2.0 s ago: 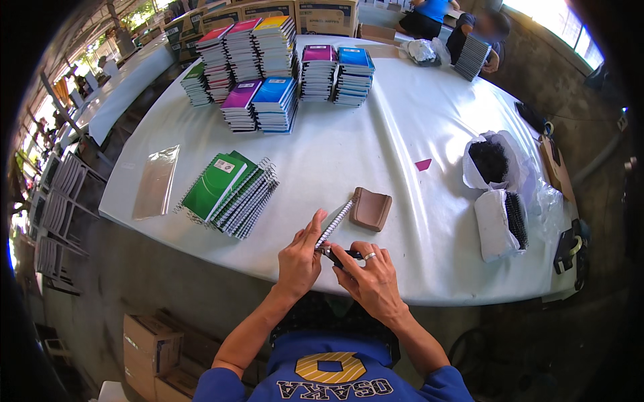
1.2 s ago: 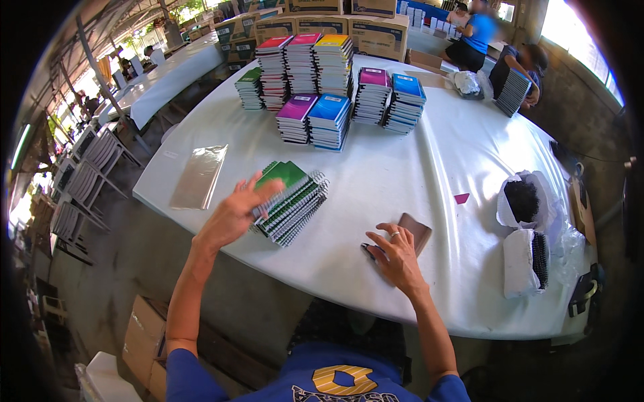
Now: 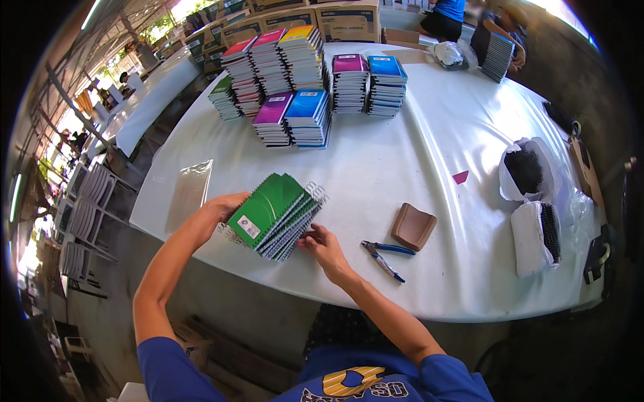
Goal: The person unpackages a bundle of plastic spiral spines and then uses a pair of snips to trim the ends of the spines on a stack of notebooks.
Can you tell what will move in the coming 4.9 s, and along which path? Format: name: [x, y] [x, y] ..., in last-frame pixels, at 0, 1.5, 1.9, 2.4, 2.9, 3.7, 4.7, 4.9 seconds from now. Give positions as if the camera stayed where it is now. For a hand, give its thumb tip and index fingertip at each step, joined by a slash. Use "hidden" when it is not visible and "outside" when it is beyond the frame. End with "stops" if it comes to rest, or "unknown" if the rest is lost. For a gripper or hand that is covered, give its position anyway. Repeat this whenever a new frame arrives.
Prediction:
blue-handled snips: [382, 255] [377, 248] [384, 258] [353, 255] [324, 259] [323, 266] [333, 263] [331, 263]
single green spiral notebook: [262, 209] [281, 231] [271, 233] [282, 234] stops
stack of green spiral notebooks: [276, 217] [298, 246] [292, 246] stops
left hand: [261, 203]/[267, 210] [330, 235]/[326, 223] [322, 241]/[319, 222] [328, 225]/[353, 207] [331, 221]/[363, 200] [330, 225]/[358, 204] [330, 231]/[365, 206] [330, 228]/[365, 206]
right hand: [305, 238]/[304, 228] [384, 262]/[383, 246] [379, 274]/[383, 246] [356, 246]/[335, 259] [339, 232]/[305, 269] [339, 244]/[303, 275] [348, 239]/[313, 272] [348, 241]/[313, 274]

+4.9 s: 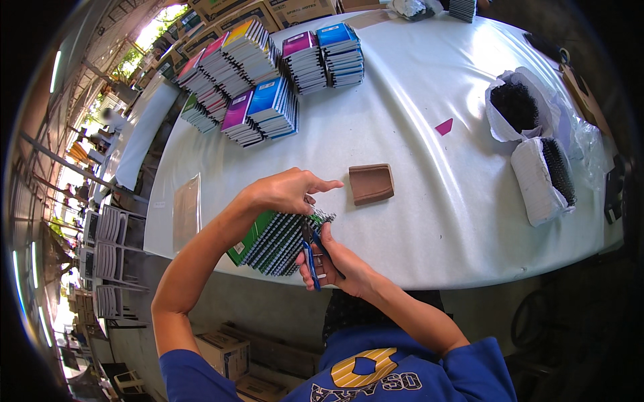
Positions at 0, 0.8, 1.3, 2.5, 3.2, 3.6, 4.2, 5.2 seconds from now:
blue-handled snips: [312, 247] [314, 251] [318, 252] [322, 248] [325, 246] [324, 254] [330, 256] [332, 257]
left hand: [309, 211]/[341, 181] [312, 211]/[344, 185] [312, 215]/[343, 188] [318, 221]/[333, 209] [317, 219]/[328, 209] [315, 221]/[327, 211] [316, 221]/[326, 216] [318, 220]/[324, 218]
right hand: [328, 221]/[300, 261] [330, 225]/[304, 261] [333, 226]/[311, 264] [333, 225]/[317, 262] [332, 223]/[321, 260] [335, 228]/[315, 264] [339, 231]/[322, 267] [340, 230]/[324, 266]

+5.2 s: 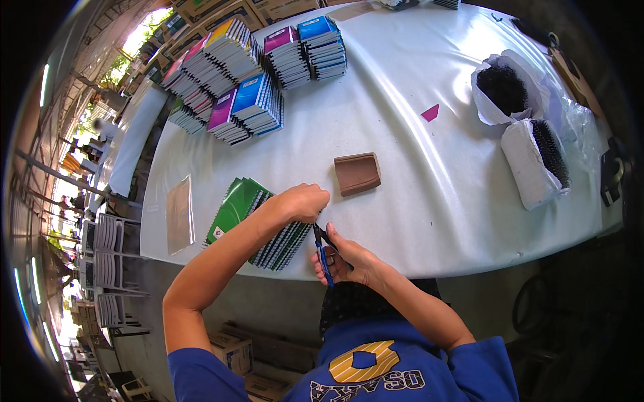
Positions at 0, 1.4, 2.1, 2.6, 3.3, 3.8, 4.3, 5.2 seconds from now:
blue-handled snips: [323, 250] [323, 243] [335, 239] [328, 244] [321, 242] [322, 241] [322, 241] [405, 213]
bunch of black spiral offcuts: hidden hidden hidden [331, 207] [343, 205] [347, 206] [347, 206] [330, 209]
left hand: [307, 214]/[313, 212] [308, 210]/[311, 207] [309, 209]/[313, 204] [324, 210]/[334, 195] [327, 209]/[346, 190] [326, 208]/[344, 193] [328, 207]/[342, 195] [330, 175]/[349, 144]
right hand: [330, 222]/[315, 259] [326, 215]/[317, 251] [343, 214]/[321, 245] [337, 220]/[317, 251] [328, 218]/[312, 248] [330, 216]/[312, 248] [328, 215]/[315, 248] [339, 240]/[343, 197]

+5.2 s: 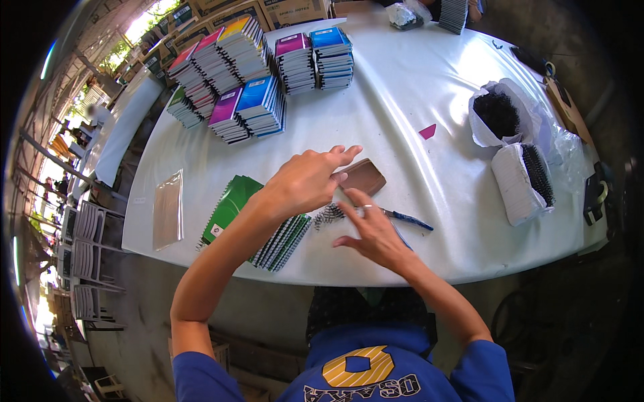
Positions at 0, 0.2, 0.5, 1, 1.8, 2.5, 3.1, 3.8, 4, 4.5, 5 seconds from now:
blue-handled snips: [401, 221] [401, 221] [401, 221] [401, 221] [395, 222] [365, 244] [241, 205] [250, 205] [254, 213] [254, 206] [251, 213]
bunch of black spiral offcuts: [328, 214] [316, 228] hidden hidden hidden hidden hidden hidden hidden hidden hidden
left hand: [335, 180]/[355, 153] [318, 203]/[343, 157] [237, 253]/[244, 220] [216, 285]/[190, 272] [287, 267]/[243, 255] [225, 254]/[195, 238] [265, 208]/[260, 189] stops
right hand: [334, 245]/[341, 204] [312, 236]/[315, 209] [336, 231]/[346, 226] [458, 94]/[465, 108] [403, 231]/[412, 208] [388, 249]/[379, 228] [284, 175]/[264, 180] [294, 179]/[273, 187] [300, 194]/[288, 192] [298, 180]/[270, 192] [295, 183]/[279, 184]

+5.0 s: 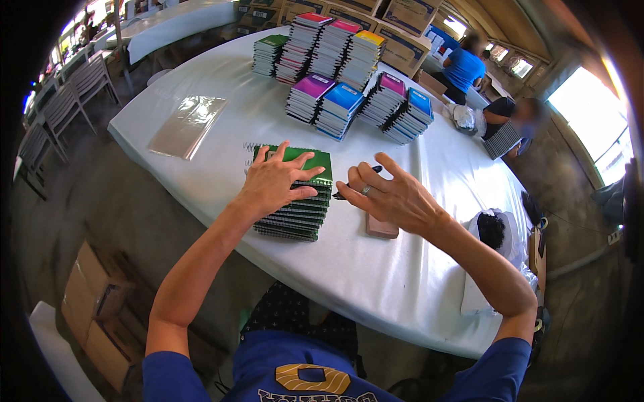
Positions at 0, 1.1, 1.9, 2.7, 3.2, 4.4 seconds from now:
blue-handled snips: [348, 191] [338, 202] [342, 206] [337, 206] [333, 220] [331, 221]
left hand: [316, 195]/[319, 172] [314, 202]/[322, 171] [309, 210]/[325, 169] [306, 208]/[322, 168] unknown
right hand: [368, 191]/[358, 183] [357, 207]/[357, 192] [359, 211]/[346, 201] [352, 214]/[340, 209] [361, 224]/[362, 217] [344, 227]/[337, 221]

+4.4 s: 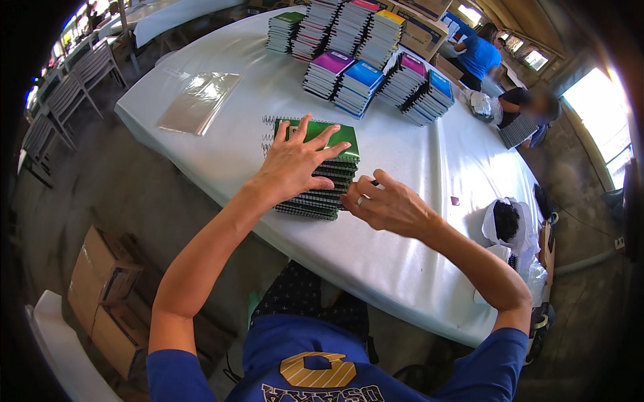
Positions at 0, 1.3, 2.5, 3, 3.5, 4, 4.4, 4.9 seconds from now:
blue-handled snips: [352, 199] [344, 213] [348, 211] [344, 216] [339, 219] [349, 210] [343, 215] [342, 221]
right hand: [365, 206]/[358, 199] [359, 224]/[357, 218] [359, 218]/[351, 211] [361, 225]/[356, 214] [359, 230]/[355, 219] [363, 218]/[353, 210] [358, 220]/[353, 213] [357, 226]/[357, 216]

